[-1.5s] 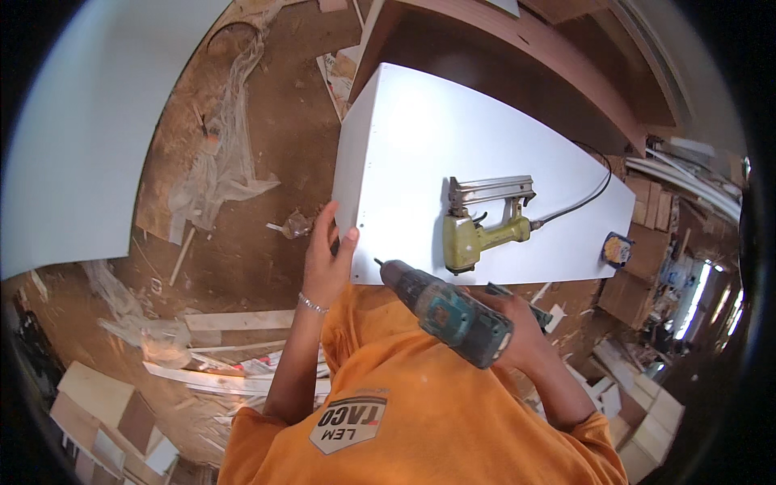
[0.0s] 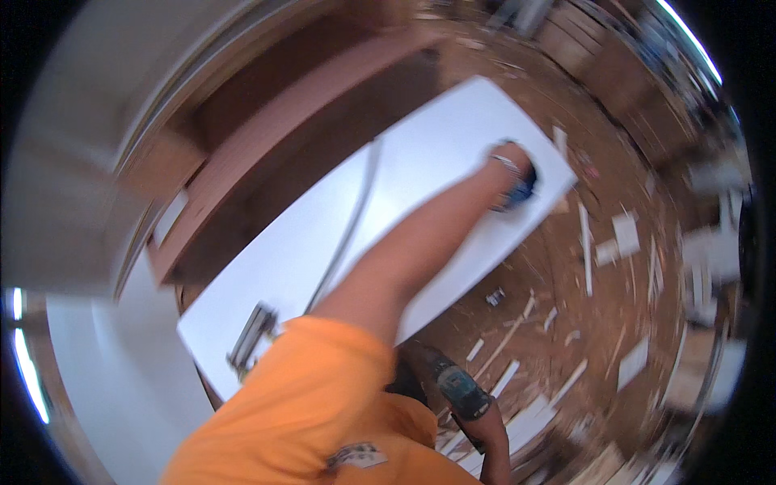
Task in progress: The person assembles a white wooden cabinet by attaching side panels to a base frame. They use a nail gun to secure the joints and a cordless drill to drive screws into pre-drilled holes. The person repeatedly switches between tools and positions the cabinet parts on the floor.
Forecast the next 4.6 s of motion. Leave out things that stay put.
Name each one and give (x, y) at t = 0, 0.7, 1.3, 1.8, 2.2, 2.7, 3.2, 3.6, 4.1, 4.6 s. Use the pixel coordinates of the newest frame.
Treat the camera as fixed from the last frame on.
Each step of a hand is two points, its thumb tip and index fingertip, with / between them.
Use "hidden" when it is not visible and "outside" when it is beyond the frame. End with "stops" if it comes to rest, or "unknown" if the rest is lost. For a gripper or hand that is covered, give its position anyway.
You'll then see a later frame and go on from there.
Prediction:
teal cordless drill: (458, 388) (337, 428) (234, 424) (205, 382) (195, 375) (194, 370) (197, 370) (184, 364) stops
small metal screw: hidden (250, 384) (219, 387) (226, 354) (230, 352) (230, 350) (209, 354) (190, 358) stops
left hand: (531, 182)/(530, 178) (232, 396)/(238, 387) (199, 386)/(207, 382) (208, 357)/(219, 350) (211, 355)/(223, 347) (214, 352)/(223, 346) (207, 364)/(211, 366) (142, 374)/(144, 364) (152, 372)/(152, 367) (152, 374)/(154, 369)
right hand: (456, 411)/(464, 399) (339, 451)/(333, 435) (242, 446)/(236, 432) (208, 406)/(212, 394) (199, 395)/(199, 386) (197, 392)/(200, 383) (200, 389)/(203, 380) (193, 390)/(190, 370) (199, 392)/(187, 361) (211, 398)/(192, 360)

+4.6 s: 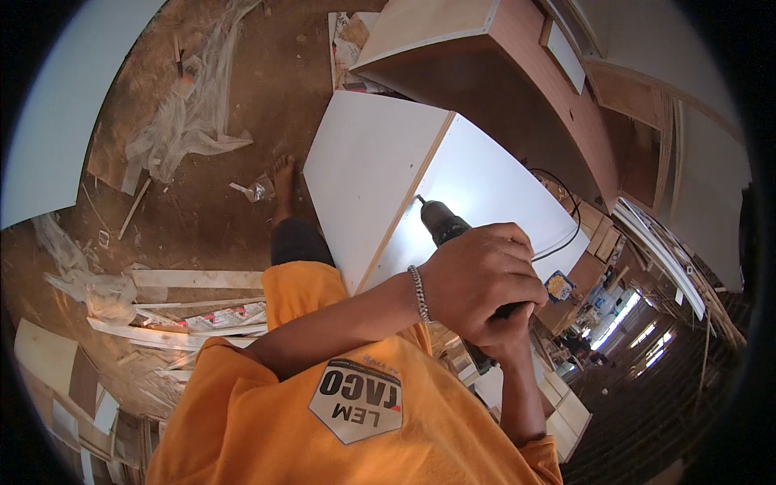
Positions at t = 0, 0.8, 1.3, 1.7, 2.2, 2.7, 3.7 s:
teal cordless drill: (452, 233) (447, 227) (440, 336) (468, 363) (442, 358) (459, 350) (475, 344)
left hand: (525, 310)/(533, 303) (524, 306)/(535, 294) (407, 192)/(390, 168) (588, 220)/(576, 206) (549, 269)/(547, 266) (557, 286)/(557, 283) (483, 268)/(480, 266)
right hand: (457, 316)/(499, 269) (465, 310)/(480, 274) (435, 372)/(443, 339) (472, 379)/(470, 363) (439, 370)/(441, 356) (454, 366)/(455, 352) (449, 360)/(453, 344)

